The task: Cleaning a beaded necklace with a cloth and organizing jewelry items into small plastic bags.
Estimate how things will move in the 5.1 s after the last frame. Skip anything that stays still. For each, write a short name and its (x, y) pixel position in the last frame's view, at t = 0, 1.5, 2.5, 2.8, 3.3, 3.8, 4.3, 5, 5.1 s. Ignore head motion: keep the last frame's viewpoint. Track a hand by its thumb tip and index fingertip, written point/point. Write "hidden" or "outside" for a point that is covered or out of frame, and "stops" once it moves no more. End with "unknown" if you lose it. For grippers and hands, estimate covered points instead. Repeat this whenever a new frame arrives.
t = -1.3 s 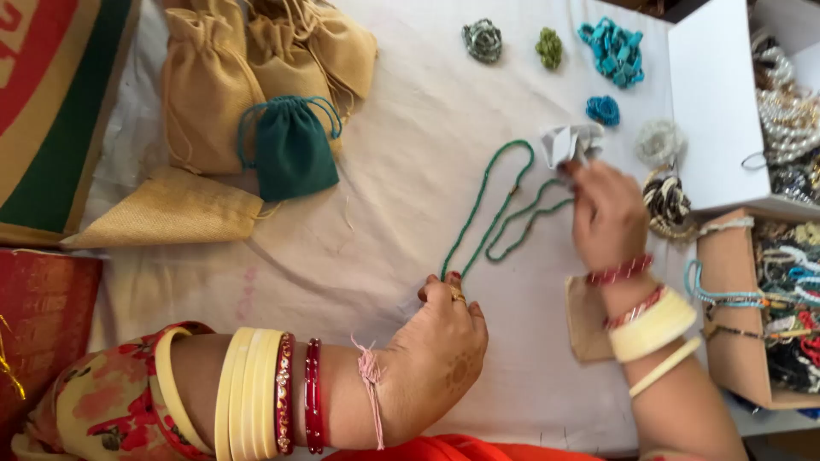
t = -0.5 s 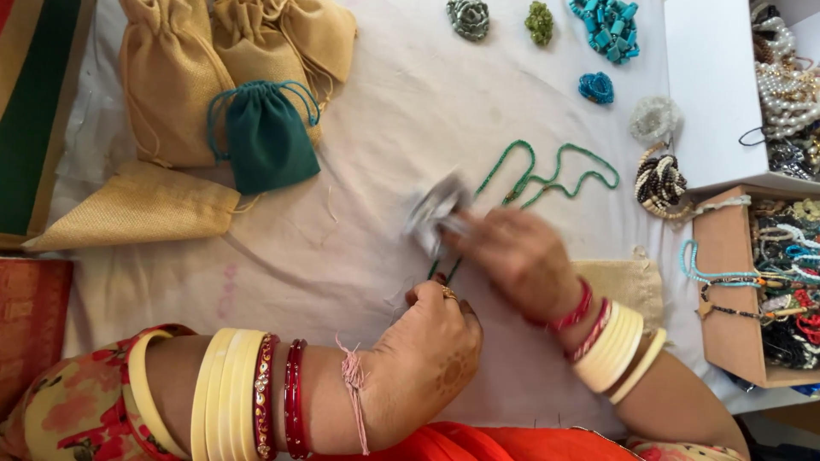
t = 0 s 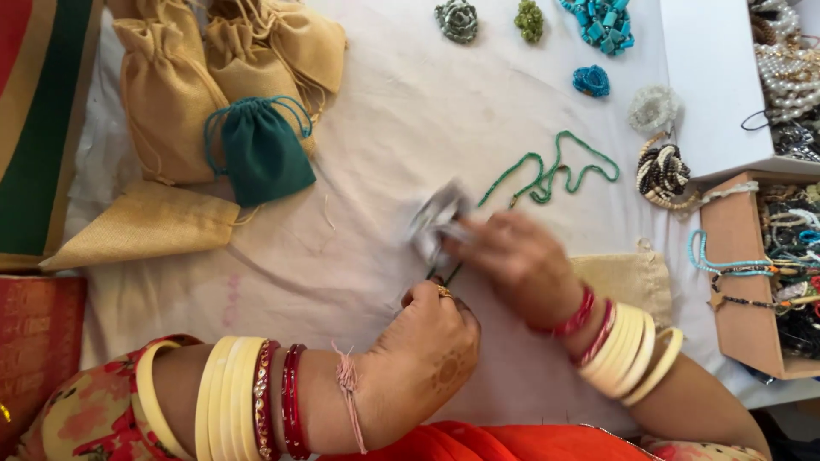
light grey cleaning cloth: (441, 223) (433, 243) (445, 227) (531, 143) (592, 112) (594, 107) (616, 109) (484, 193) (451, 254)
green beaded necklace: (495, 201) (492, 219) (493, 213) (475, 235) (455, 268) (527, 191) (550, 187) (486, 241) (499, 226)
left hand: (436, 355)/(434, 335) (426, 349)/(418, 343) (428, 340)/(422, 335) (423, 338)/(420, 333) (509, 208)/(524, 195) (544, 111)/(548, 103) (506, 267)/(512, 265) (444, 341)/(441, 338) (449, 347)/(442, 347)
right hand: (488, 247)/(450, 240) (463, 265)/(448, 258) (471, 260)/(451, 249) (553, 178)/(530, 164) (593, 139)/(600, 124) (587, 146)/(591, 128) (618, 145)/(622, 135) (509, 239)/(497, 229) (487, 283)/(466, 277)

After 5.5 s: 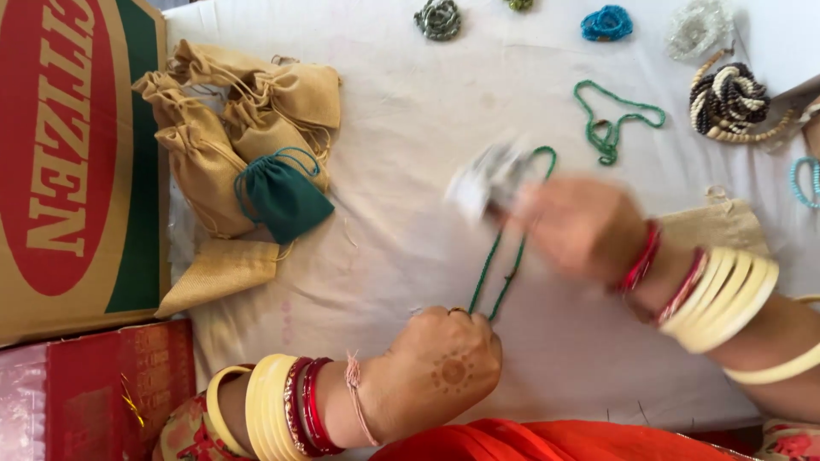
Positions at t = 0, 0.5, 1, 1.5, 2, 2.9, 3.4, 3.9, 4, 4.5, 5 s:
light grey cleaning cloth: (491, 183) (519, 148) (537, 140) (553, 135) (545, 163) (480, 267) (474, 266) (480, 251) (480, 254) (581, 122) (630, 90)
green beaded necklace: (507, 239) (516, 242) (520, 245) (523, 245) (518, 244) (532, 223) (531, 230) (536, 225) (535, 225) (527, 231) (531, 232)
left hand: (466, 364)/(465, 357) (463, 363)/(458, 360) (466, 364)/(458, 363) (465, 368)/(453, 367) (464, 364)/(452, 363) (464, 366)/(454, 365) (464, 368)/(455, 362) (462, 367)/(454, 364) (464, 367)/(454, 365) (449, 327)/(452, 321) (476, 303)/(465, 298)
right hand: (520, 221)/(508, 219) (537, 182)/(529, 177) (550, 170)/(539, 169) (574, 178)/(546, 170) (587, 190)/(556, 187) (526, 291)/(488, 277) (519, 288)/(477, 283) (521, 255)/(474, 253) (529, 289)/(473, 281) (574, 143)/(567, 114) (615, 100)/(622, 74)

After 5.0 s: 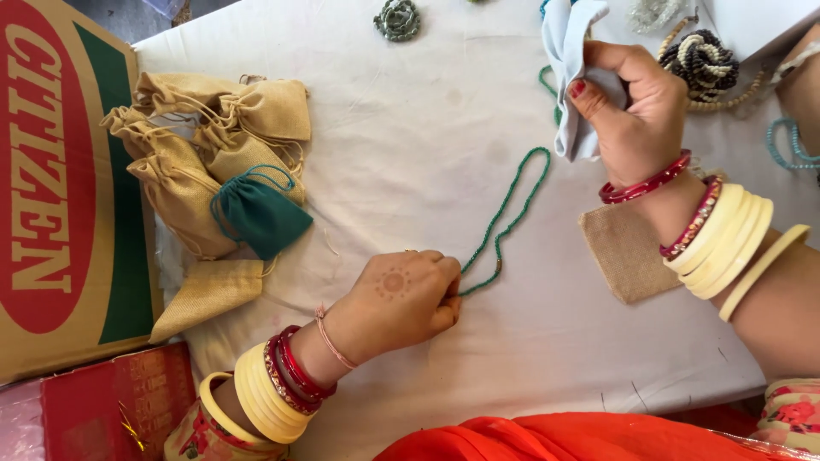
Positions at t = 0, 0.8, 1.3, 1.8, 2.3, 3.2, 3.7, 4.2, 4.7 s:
light grey cleaning cloth: (575, 74) (454, 187) (425, 213) (425, 219) (429, 223) (559, 109) stops
green beaded necklace: (504, 224) (419, 199) (486, 168) (493, 170) (495, 167) (455, 189) (479, 187) (474, 216) (454, 225)
left hand: (456, 299)/(446, 296) (390, 199)/(374, 197) (430, 259)/(419, 255) (436, 274)/(420, 282) (435, 274)/(419, 279) (416, 219)/(407, 208) (441, 230)/(453, 228) (451, 235)/(460, 217) (449, 243)/(459, 229)
right hand: (569, 85)/(573, 58) (493, 205)/(467, 200) (467, 244)/(450, 230) (475, 245)/(444, 233) (475, 251)/(451, 242) (486, 192)/(477, 167) (485, 199)/(483, 192) (456, 274)/(464, 260) (470, 232)/(472, 223)

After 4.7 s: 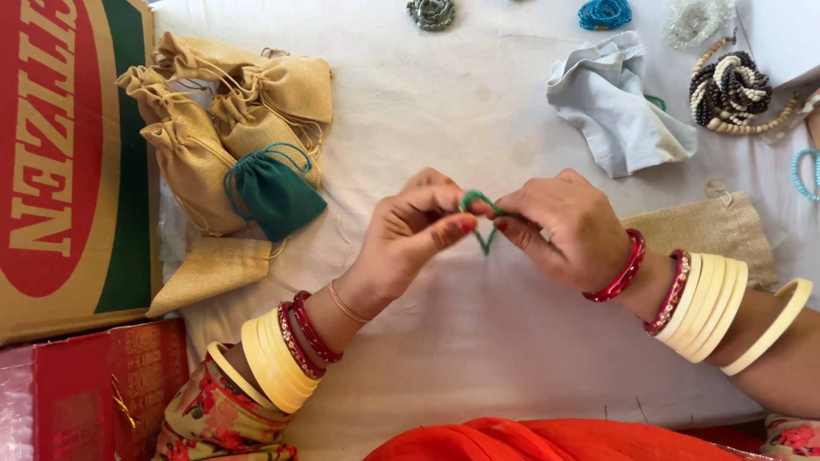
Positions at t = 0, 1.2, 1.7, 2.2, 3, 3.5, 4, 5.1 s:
green beaded necklace: (480, 215) (487, 214) (467, 212) (501, 243) (474, 202) (485, 237) (480, 231) (526, 49)
left hand: (475, 233)/(487, 219) (489, 235)/(489, 195) (472, 225)/(478, 231) (489, 254)/(510, 265) (480, 227)/(492, 201) (501, 265)/(489, 241) (487, 244)/(482, 227) (474, 199)/(461, 175)
right hand: (496, 224)/(498, 215) (482, 264)/(484, 250) (492, 246)/(504, 236) (512, 219)/(516, 217) (486, 253)/(490, 233) (496, 249)/(478, 207) (499, 239)/(489, 216) (558, 24)/(554, 7)

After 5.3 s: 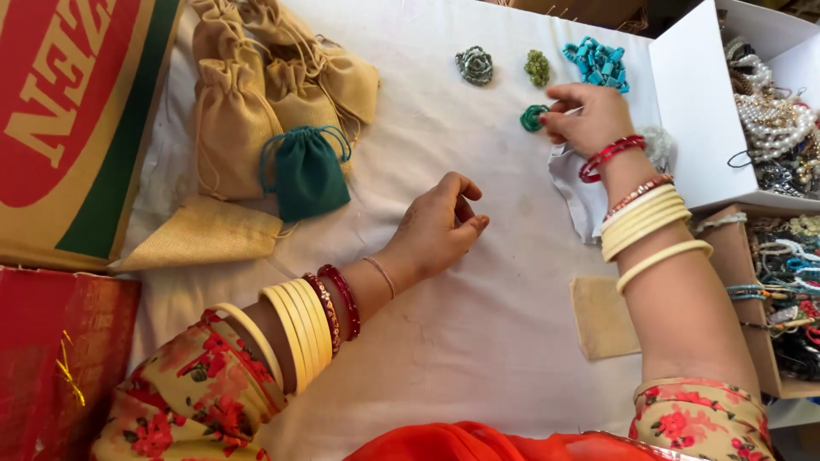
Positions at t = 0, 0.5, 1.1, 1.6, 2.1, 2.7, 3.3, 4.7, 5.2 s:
light grey cleaning cloth: (580, 192) (599, 187) (525, 242) (498, 198) (491, 238) (495, 231) (494, 221) (564, 201) (620, 193)
green beaded necklace: (533, 118) (536, 101) stops
green beaded necklace: (579, 191) (579, 191) (515, 213) (495, 270) (525, 206) (539, 209) (551, 202) (516, 217) (524, 214)
left hand: (484, 219)/(471, 197) (479, 218)/(469, 198) (472, 211)/(480, 195) (489, 263)/(492, 248) (480, 273)/(462, 249) (462, 251)/(457, 233) (463, 252)/(453, 238) (458, 250)/(445, 245) (456, 253)/(446, 247)
right hand: (543, 121)/(544, 101) (602, 173)/(603, 148) (553, 262)/(514, 236) (527, 231)/(509, 204) (528, 248)/(503, 244) (502, 260)/(483, 240) (510, 247)/(491, 229) (588, 180)/(558, 162) (609, 172)/(610, 182)

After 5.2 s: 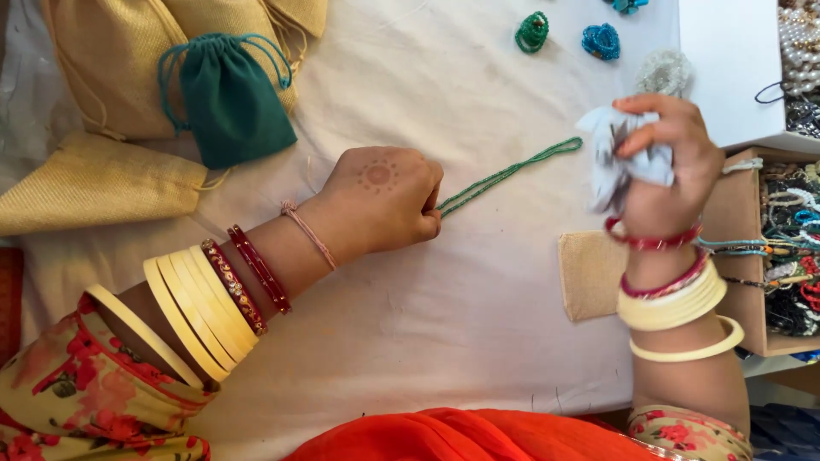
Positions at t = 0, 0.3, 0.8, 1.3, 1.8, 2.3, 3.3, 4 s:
light grey cleaning cloth: (620, 154) (479, 188) (609, 131) (512, 158) (497, 183) (475, 194) (617, 154) (640, 167)
green beaded necklace: (509, 172) (553, 153) (508, 179) (485, 194) (475, 194) (530, 168) (510, 170) (524, 199)
left hand: (429, 220)/(418, 212) (431, 223)/(411, 212) (430, 222)/(416, 214) (434, 224)/(417, 216) (428, 218)/(416, 206) (428, 214)/(416, 203) (428, 198)/(419, 184) (477, 216)/(498, 184)
right hand: (612, 129)/(613, 141) (479, 208)/(467, 189) (614, 124)/(616, 97) (535, 175)/(521, 152) (520, 189)/(507, 169) (500, 202)/(483, 183) (606, 156)/(621, 136) (532, 213)/(531, 205)

